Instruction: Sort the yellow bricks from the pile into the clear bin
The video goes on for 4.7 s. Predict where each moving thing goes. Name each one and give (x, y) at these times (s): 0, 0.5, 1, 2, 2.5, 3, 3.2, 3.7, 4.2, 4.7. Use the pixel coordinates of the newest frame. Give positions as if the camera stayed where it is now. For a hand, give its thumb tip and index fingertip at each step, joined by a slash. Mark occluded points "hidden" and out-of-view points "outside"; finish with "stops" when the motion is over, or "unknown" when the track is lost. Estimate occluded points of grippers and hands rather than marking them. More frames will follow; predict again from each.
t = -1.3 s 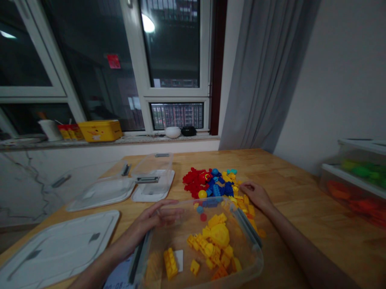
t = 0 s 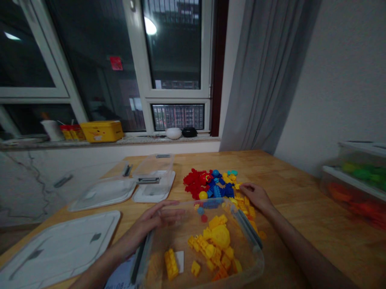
round yellow piece: (237, 186) (230, 180) (222, 201) (210, 227) stops
square yellow brick: hidden hidden hidden hidden hidden hidden hidden (236, 194) (235, 181) (224, 196)
right hand: (240, 187)/(240, 188) (234, 181)/(232, 181) (226, 201)/(223, 200) (242, 188)/(241, 187) (238, 190)/(236, 188) (238, 191)/(235, 189) (238, 191)/(236, 190) (238, 192)/(237, 191) (238, 183)/(237, 182) (229, 199)/(224, 196)

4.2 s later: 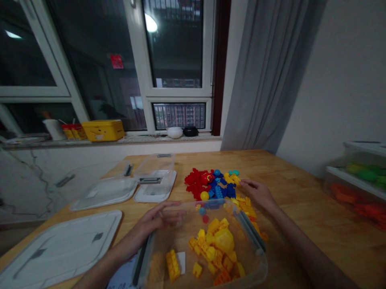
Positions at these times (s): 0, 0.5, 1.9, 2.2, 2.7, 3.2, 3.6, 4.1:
yellow ball: (204, 196) (204, 196) (204, 196) (207, 202) (223, 189) (221, 203) (209, 236) (209, 236)
square yellow brick: (237, 181) (227, 197) hidden hidden hidden hidden hidden hidden
right hand: (240, 183)/(239, 182) (232, 201)/(227, 197) (209, 207)/(202, 194) (208, 208)/(204, 197) (223, 192)/(224, 182) (226, 202)/(216, 195) (226, 209)/(214, 198) (221, 191)/(214, 193)

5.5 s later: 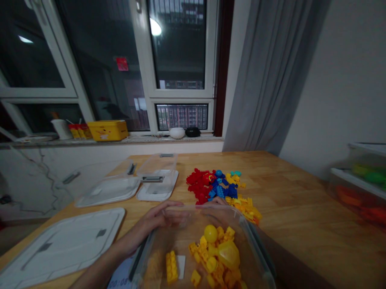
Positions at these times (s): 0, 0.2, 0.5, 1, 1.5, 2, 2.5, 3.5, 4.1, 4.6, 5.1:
small yellow brick: hidden hidden (210, 204) (227, 192) (228, 201) hidden hidden hidden hidden hidden hidden
long yellow brick: hidden hidden hidden hidden hidden (229, 202) (229, 200) (228, 216) (216, 234) stops

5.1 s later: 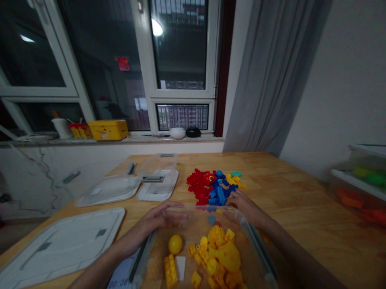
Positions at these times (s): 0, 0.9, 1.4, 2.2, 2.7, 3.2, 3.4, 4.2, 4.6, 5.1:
long yellow brick: (230, 206) (223, 211) (215, 239) (215, 239) (215, 239) (215, 239) (215, 239) (215, 239) (215, 239) hidden
square yellow brick: hidden hidden hidden hidden (239, 197) (240, 191) (239, 184) (231, 216) (224, 230) (224, 230)
right hand: (225, 212)/(226, 212) (227, 211)/(225, 213) (233, 187)/(227, 182) (243, 194)/(241, 196) (239, 193)/(238, 198) (237, 192)/(237, 194) (238, 187)/(238, 185) (237, 220)/(226, 213) (235, 190)/(228, 187) (243, 194)/(246, 198)

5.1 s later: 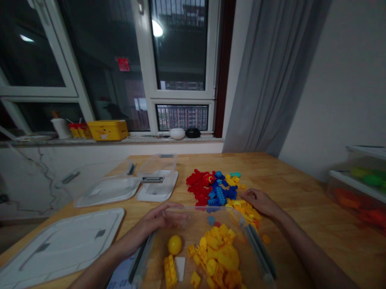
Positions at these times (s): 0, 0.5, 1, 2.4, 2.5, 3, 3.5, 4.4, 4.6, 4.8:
long yellow brick: (243, 202) (244, 202) (247, 191) (234, 217) (232, 220) (226, 232) stops
chunky yellow brick: hidden hidden hidden hidden hidden hidden (237, 203) (236, 188) (231, 196) (229, 208)
right hand: (242, 195)/(245, 199) (245, 197)/(246, 200) (250, 186)/(247, 191) (244, 218)/(240, 216) (243, 221)/(239, 218) (240, 184)/(239, 185) (237, 198)/(238, 201) (236, 185)/(234, 187) (231, 190)/(228, 194) (229, 201)/(226, 207)

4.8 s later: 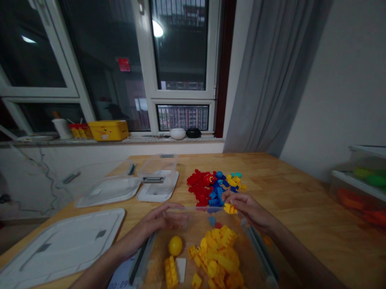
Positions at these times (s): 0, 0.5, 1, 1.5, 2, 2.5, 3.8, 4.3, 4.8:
chunky yellow brick: (230, 209) (231, 221) (225, 231) stops
small yellow piece: (244, 188) (244, 188) (244, 188) (244, 188) (244, 191) (236, 187) hidden hidden hidden
right hand: (231, 202)/(227, 207) (232, 216)/(225, 219) (233, 191)/(227, 190) (249, 192)/(245, 185) (246, 193)/(245, 193) (239, 185)/(238, 187) (242, 193)/(241, 191) (242, 193)/(236, 184) (242, 194)/(238, 190)

